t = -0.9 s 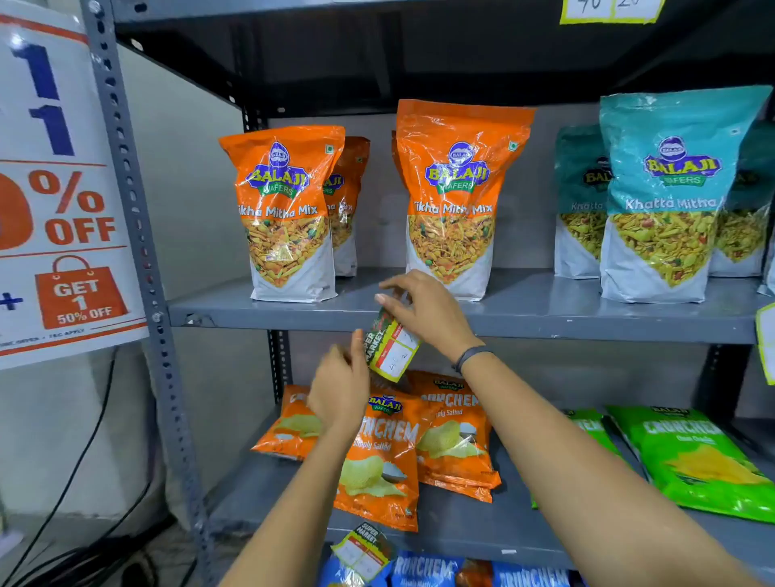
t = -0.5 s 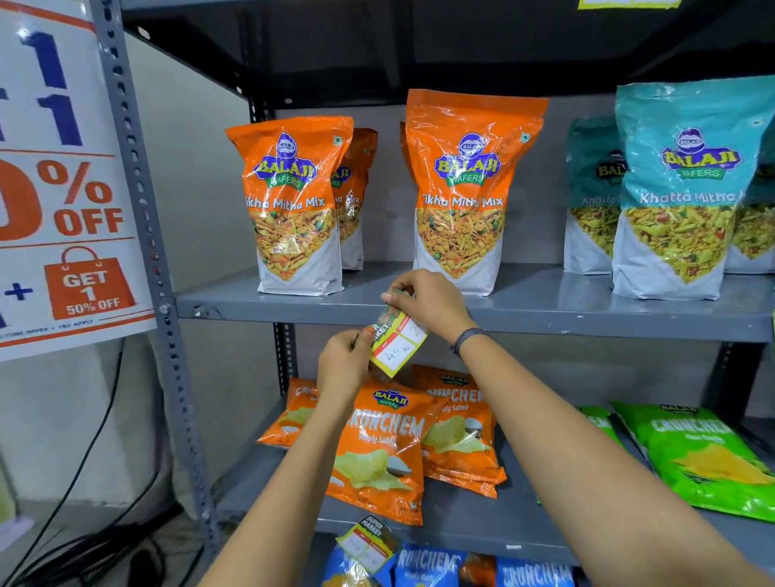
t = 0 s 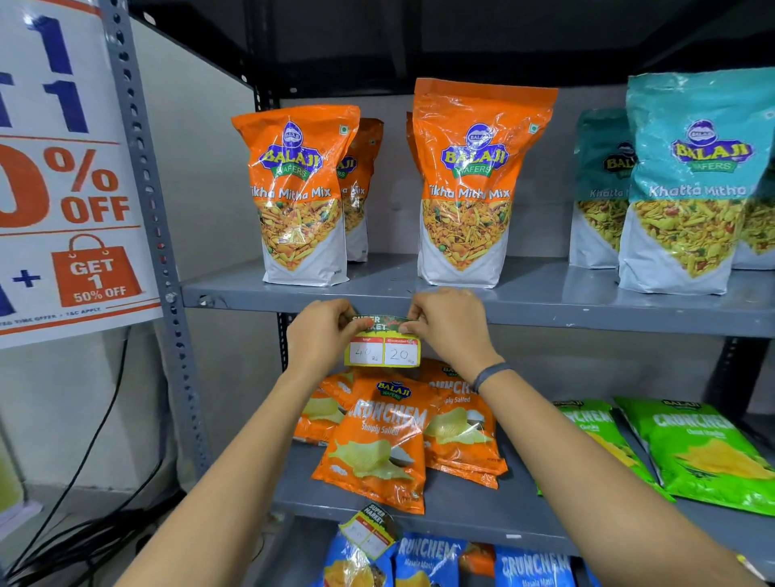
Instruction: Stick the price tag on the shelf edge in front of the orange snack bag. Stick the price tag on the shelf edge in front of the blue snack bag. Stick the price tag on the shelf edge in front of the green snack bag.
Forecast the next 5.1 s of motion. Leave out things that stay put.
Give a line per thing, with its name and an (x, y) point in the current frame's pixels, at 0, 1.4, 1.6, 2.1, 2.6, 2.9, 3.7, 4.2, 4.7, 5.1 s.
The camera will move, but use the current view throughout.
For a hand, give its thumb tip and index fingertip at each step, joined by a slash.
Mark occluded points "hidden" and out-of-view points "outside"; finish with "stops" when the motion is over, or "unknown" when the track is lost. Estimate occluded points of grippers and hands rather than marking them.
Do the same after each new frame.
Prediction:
yellow-bordered price tag: (383, 343) (379, 326) stops
yellow-bordered price tag: outside outside outside (773, 351) outside outside outside stops
yellow-bordered price tag: hidden (722, 579) (722, 579) (722, 579) (722, 579) (722, 579) (722, 579) (710, 577) outside outside
left hand: (370, 316)/(353, 321) (674, 295)/(651, 290) outside outside outside outside outside/(745, 446) outside (692, 570)/outside (691, 577)/(663, 581)
right hand: (396, 320)/(414, 316) (732, 295)/(730, 302) outside outside outside outside outside (733, 562)/(719, 541) (706, 547)/(709, 548) (721, 578)/(731, 574)

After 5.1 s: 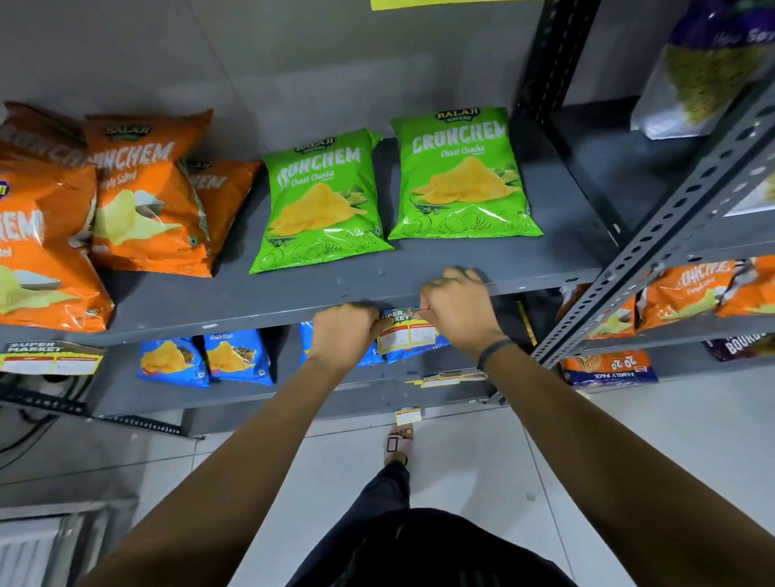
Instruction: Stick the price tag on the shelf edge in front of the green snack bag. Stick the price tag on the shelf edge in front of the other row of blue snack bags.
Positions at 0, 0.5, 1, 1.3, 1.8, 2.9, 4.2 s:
yellow-bordered price tag: (406, 330) (402, 316) (408, 316) (386, 317) (396, 317) stops
yellow-bordered price tag: (48, 358) (48, 358) (48, 358) (48, 358) (65, 356) (110, 360) (102, 350)
left hand: (389, 316)/(366, 324) (378, 302)/(360, 311) (395, 301)/(364, 307) (349, 309)/(325, 324) (5, 349)/outside (46, 359)/(33, 370) (49, 346)/(6, 365)
right hand: (414, 311)/(428, 304) (416, 303)/(429, 305) (415, 302)/(426, 302) (397, 307)/(397, 300) (146, 371)/(154, 383) (113, 357)/(111, 363) (67, 347)/(100, 350)

